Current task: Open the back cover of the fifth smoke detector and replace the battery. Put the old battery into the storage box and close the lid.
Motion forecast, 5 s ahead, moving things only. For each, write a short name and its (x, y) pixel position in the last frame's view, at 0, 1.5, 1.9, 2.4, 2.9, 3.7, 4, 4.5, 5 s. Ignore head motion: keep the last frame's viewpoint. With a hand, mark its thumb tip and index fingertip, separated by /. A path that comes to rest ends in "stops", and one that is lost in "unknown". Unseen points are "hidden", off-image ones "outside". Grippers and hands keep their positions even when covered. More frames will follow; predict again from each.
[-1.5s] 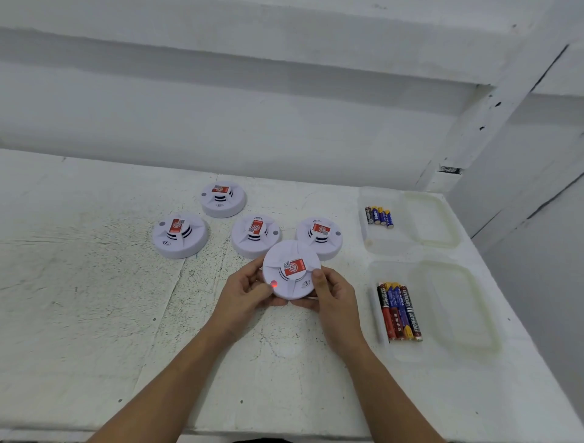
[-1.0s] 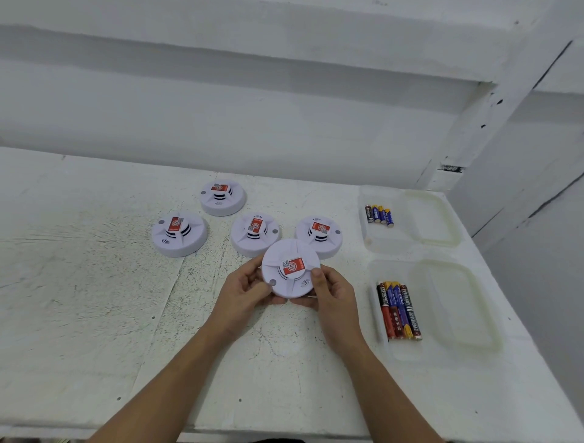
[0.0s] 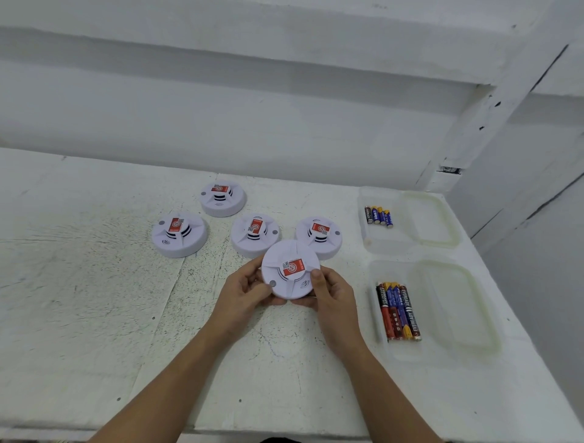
white round smoke detector: (291, 269) (294, 197) (293, 203) stops
clear green-rimmed plastic lid: (429, 219) (429, 219) (429, 219) (429, 219) (434, 219) (442, 220) (461, 225) (479, 194) (398, 205)
left hand: (275, 284)/(278, 256) (303, 198)/(286, 180) (299, 195)/(281, 195) (297, 191)/(280, 175) (390, 184)/(387, 175) (454, 239)/(450, 226) (453, 233)/(447, 219) (471, 192)/(457, 163) (389, 202)/(368, 190)
right hand: (314, 268)/(303, 267) (306, 191)/(316, 196) (307, 198)/(311, 203) (319, 182)/(318, 180) (431, 180)/(423, 177) (460, 229)/(469, 229) (489, 238)/(498, 230) (504, 213)/(503, 199) (419, 203)/(431, 208)

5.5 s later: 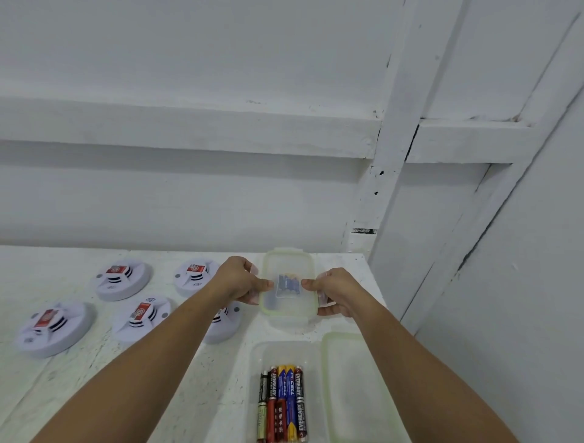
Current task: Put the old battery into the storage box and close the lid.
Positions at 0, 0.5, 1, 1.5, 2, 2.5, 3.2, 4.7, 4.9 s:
left hand: (272, 286)/(257, 274) (272, 289)/(253, 272) (273, 287)/(262, 284) (270, 290)/(263, 287) (272, 287)/(264, 282) (287, 321)/(287, 279) (283, 329)/(280, 298) (290, 326)/(285, 288) (289, 324)/(284, 287)
right hand: (299, 283)/(313, 287) (299, 282)/(320, 275) (299, 281)/(320, 277) (296, 283)/(315, 285) (301, 287)/(320, 289) (293, 253)/(299, 240) (293, 259)/(294, 253) (294, 250)/(294, 259) (293, 249)/(291, 258)

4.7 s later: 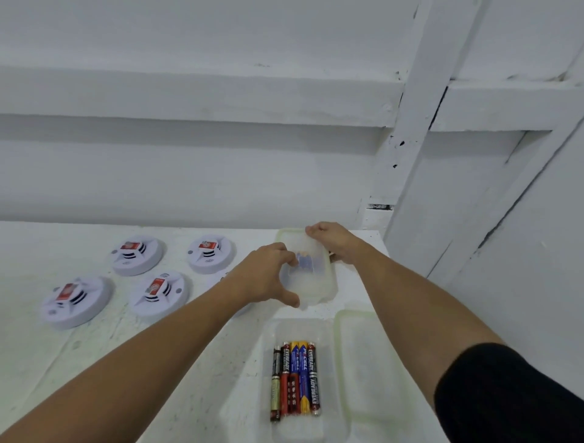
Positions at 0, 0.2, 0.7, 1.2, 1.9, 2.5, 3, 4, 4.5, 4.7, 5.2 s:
clear green-rimmed plastic lid: (372, 365) (372, 365) (372, 365) (382, 372) (391, 326) (298, 381) (298, 385) stops
left hand: (302, 303)/(297, 265) (301, 301)/(295, 264) (309, 281)/(294, 267) (306, 280)/(294, 261) (326, 298)/(323, 276) (271, 369)/(258, 342) (273, 372)/(260, 347) (270, 370)/(265, 358) (276, 375)/(270, 309) (275, 376)/(286, 315) (273, 365)/(289, 328)
right hand: (306, 226)/(305, 235) (305, 225)/(303, 234) (316, 237)/(315, 242) (373, 335)/(413, 318) (396, 275)/(427, 266) (304, 357)/(323, 311) (308, 357)/(328, 315) (309, 354)/(334, 371) (313, 369)/(335, 341) outside/(314, 356) outside/(313, 357)

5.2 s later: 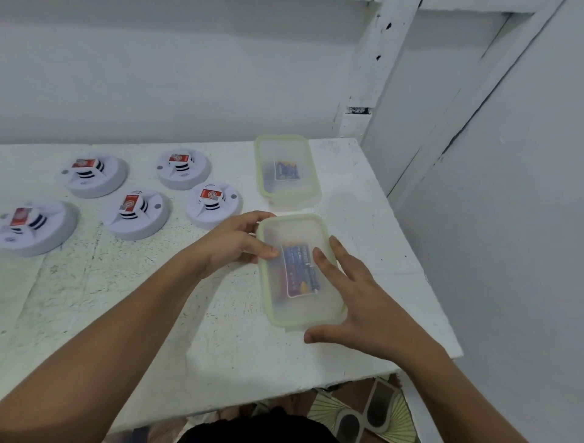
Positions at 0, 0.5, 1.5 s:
clear green-rimmed plastic lid: (300, 270) (300, 269) (303, 259)
left hand: (276, 256)/(285, 226) (278, 253)/(288, 222) (273, 227)/(269, 215)
right hand: (301, 338)/(314, 243) (302, 325)/(313, 248) (311, 275)/(318, 233)

